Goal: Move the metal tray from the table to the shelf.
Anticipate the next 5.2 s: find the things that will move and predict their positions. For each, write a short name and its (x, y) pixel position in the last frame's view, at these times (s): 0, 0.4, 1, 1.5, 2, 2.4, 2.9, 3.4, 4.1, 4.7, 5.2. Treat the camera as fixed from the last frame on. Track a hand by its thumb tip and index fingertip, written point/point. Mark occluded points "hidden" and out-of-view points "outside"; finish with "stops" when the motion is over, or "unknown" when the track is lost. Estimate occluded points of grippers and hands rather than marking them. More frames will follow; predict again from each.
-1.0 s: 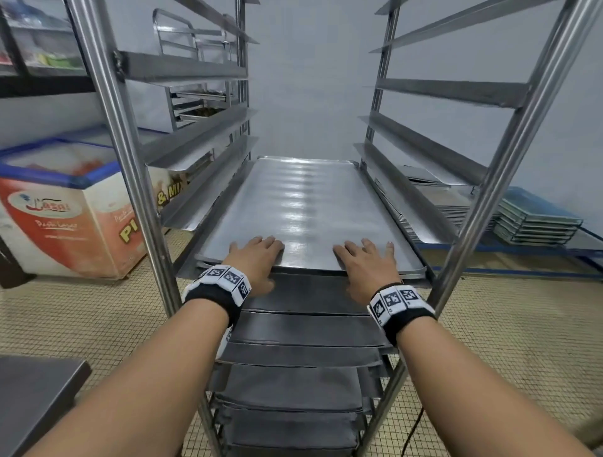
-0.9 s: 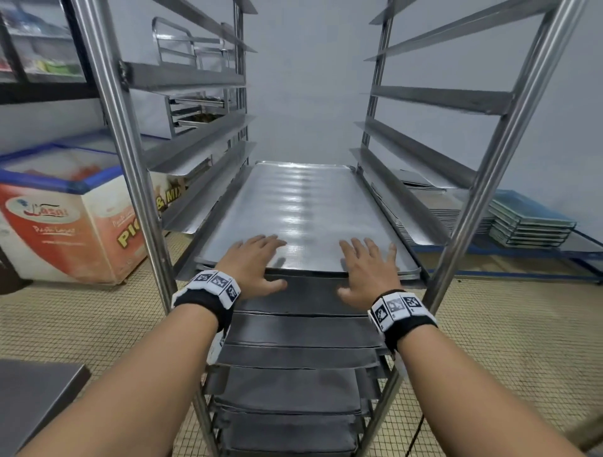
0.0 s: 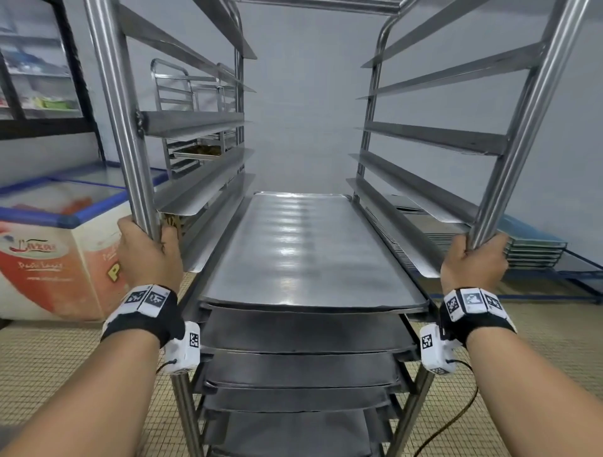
tall steel tray rack: (309, 250) (300, 235) (297, 206) (299, 187) (298, 173) (299, 167) (305, 162) (307, 158) (309, 152) (320, 150) (328, 148)
left hand: (159, 224)/(144, 227) (169, 209)/(157, 212) (203, 181)/(193, 183) (226, 167)/(216, 167) (240, 157)/(233, 158) (247, 152)/(240, 154) (255, 151)/(249, 151) (263, 147)/(258, 147) (271, 143)/(266, 143) (285, 143)/(281, 143) (296, 141)/(291, 141)
right hand: (470, 237)/(481, 243) (433, 220)/(444, 226) (398, 196)/(407, 196) (377, 178)/(386, 179) (363, 168)/(369, 170) (357, 162)/(361, 163) (354, 160)/(358, 159) (353, 155)/(356, 155) (349, 150)/(352, 149) (357, 147)/(360, 147) (363, 146)/(365, 146)

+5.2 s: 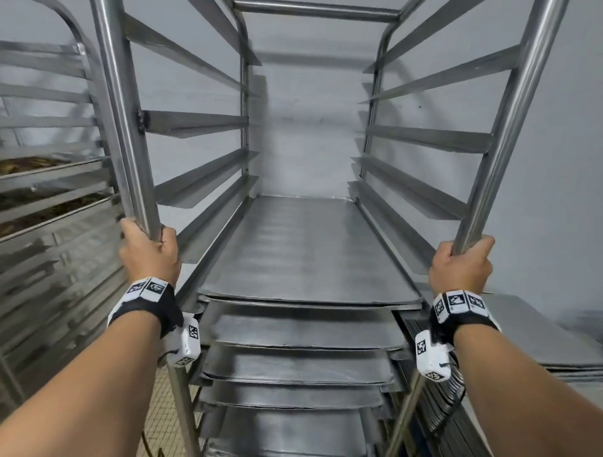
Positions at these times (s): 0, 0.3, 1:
left hand: (162, 228)/(144, 228) (177, 222)/(159, 222) (177, 222)/(160, 218)
right hand: (460, 246)/(470, 246) (455, 236)/(466, 236) (451, 235)/(463, 238)

